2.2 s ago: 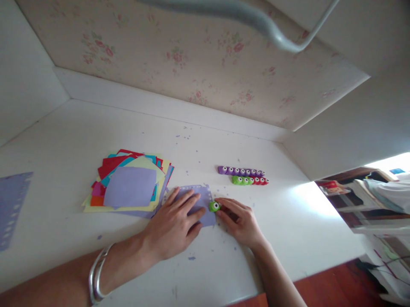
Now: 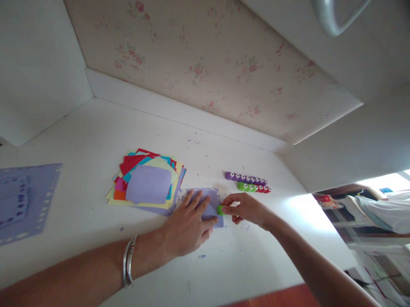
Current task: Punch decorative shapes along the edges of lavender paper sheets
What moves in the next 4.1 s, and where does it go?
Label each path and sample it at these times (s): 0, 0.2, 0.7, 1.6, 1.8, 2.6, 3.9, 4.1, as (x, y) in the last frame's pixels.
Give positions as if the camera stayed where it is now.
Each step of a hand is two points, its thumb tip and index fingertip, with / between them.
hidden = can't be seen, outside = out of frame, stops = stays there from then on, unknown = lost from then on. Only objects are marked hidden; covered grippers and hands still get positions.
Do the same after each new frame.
small lavender paper sheet: (205, 206) (205, 206) (205, 206) (205, 206) (205, 206) (211, 203) (145, 180) (144, 182)
green craft punch: (220, 210) (220, 208) (221, 210) (230, 212) (232, 207) (237, 184) stops
left hand: (214, 229)/(219, 220) (214, 229)/(219, 220) (214, 229)/(221, 219) (213, 227)/(218, 217) (213, 226)/(219, 211) (198, 212)/(221, 202) (114, 192)/(139, 179) (106, 193)/(130, 177)
right hand: (222, 209)/(222, 209) (220, 211)/(227, 212) (220, 211)/(228, 212) (233, 205)/(231, 206) (234, 206)/(229, 206) (243, 185)/(242, 178) (238, 197)/(231, 196) (238, 197)/(231, 196)

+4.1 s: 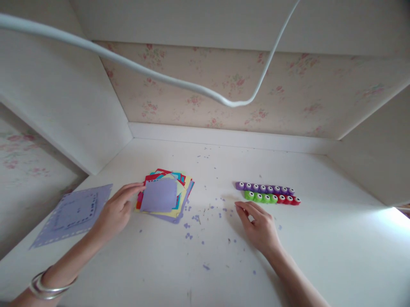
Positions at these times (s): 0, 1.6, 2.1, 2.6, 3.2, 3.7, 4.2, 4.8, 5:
set of four purple craft punches: (251, 187) (251, 187) (251, 187) (251, 187) (249, 187) (249, 186) (248, 185) (217, 164) (203, 153)
left hand: (130, 201)/(145, 190) (222, 271)/(209, 269) (221, 272)/(215, 273) unknown

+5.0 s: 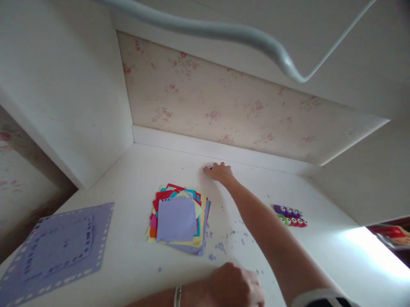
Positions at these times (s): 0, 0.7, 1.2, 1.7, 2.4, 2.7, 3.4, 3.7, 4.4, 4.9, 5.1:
green craft punch: (282, 219) (282, 219) (282, 219) (282, 219) (282, 219) (282, 219) (282, 219) (282, 219) (282, 219) (267, 219) hidden
set of four purple craft punches: (288, 211) (287, 210) (286, 210) (277, 204) (240, 178) (227, 168) (227, 168) (227, 168) (230, 169) stops
left hand: outside (247, 304)/outside (251, 303)/outside outside outside (253, 306)/(253, 306) outside outside (251, 306)/outside (252, 302)/outside (255, 304)/outside
right hand: (205, 167)/(215, 167) (242, 178)/(250, 173) (279, 208)/(278, 201) (268, 198)/(273, 195) unknown

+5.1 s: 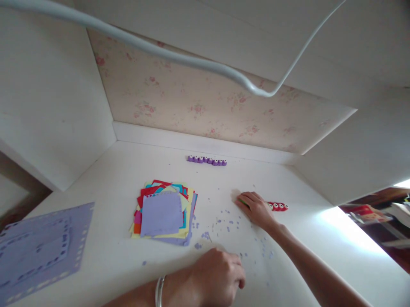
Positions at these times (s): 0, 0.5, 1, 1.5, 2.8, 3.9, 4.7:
left hand: (238, 284)/(241, 290) (237, 286)/(241, 289) (236, 287)/(239, 288) stops
right hand: (238, 202)/(237, 201) (211, 184)/(212, 185) (194, 171)/(196, 174) (190, 159)/(191, 162) (190, 164)/(191, 163) (200, 166)/(198, 159) (220, 179)/(217, 175)

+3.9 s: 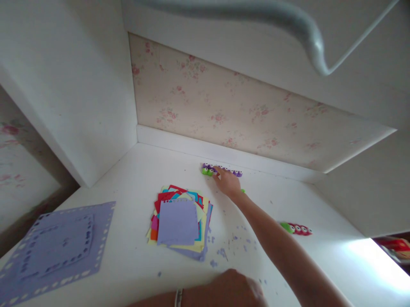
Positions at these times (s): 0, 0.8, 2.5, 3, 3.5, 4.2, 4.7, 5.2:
green craft punch: (243, 191) (240, 187) (215, 172) stops
green craft punch: (287, 227) hidden (280, 223) (276, 218) (276, 218) (238, 196) (219, 174) (220, 173)
red craft punch: (295, 229) hidden (288, 227) (284, 222) (284, 223) (245, 198) (224, 176) (228, 179)
right hand: (217, 175)/(215, 168) (236, 190)/(233, 186) (286, 228)/(283, 220) (280, 224)/(278, 217) (280, 224)/(277, 217) (243, 200)/(240, 195) (222, 177)/(221, 171) (228, 180)/(225, 175)

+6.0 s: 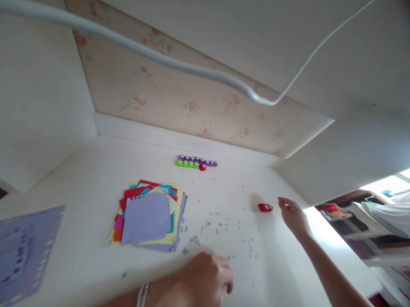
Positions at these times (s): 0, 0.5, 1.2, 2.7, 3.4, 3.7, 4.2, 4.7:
red craft punch: (264, 207) (248, 198) (209, 168) stops
red craft punch: (270, 208) (270, 208) (270, 208) (214, 169) stops
left hand: (222, 288)/(227, 295) (221, 286)/(229, 295) (220, 285)/(225, 292) (224, 285)/(225, 289) (226, 289)/(225, 290) (227, 291)/(226, 292) (222, 283)/(228, 292) (147, 217)/(151, 192)
right hand: (277, 201)/(274, 199) (249, 201)/(247, 197) (210, 170)/(210, 167) (211, 170)/(212, 164) (203, 173)/(201, 170) (211, 190)/(207, 190) (224, 215)/(218, 216) (224, 216)/(217, 218)

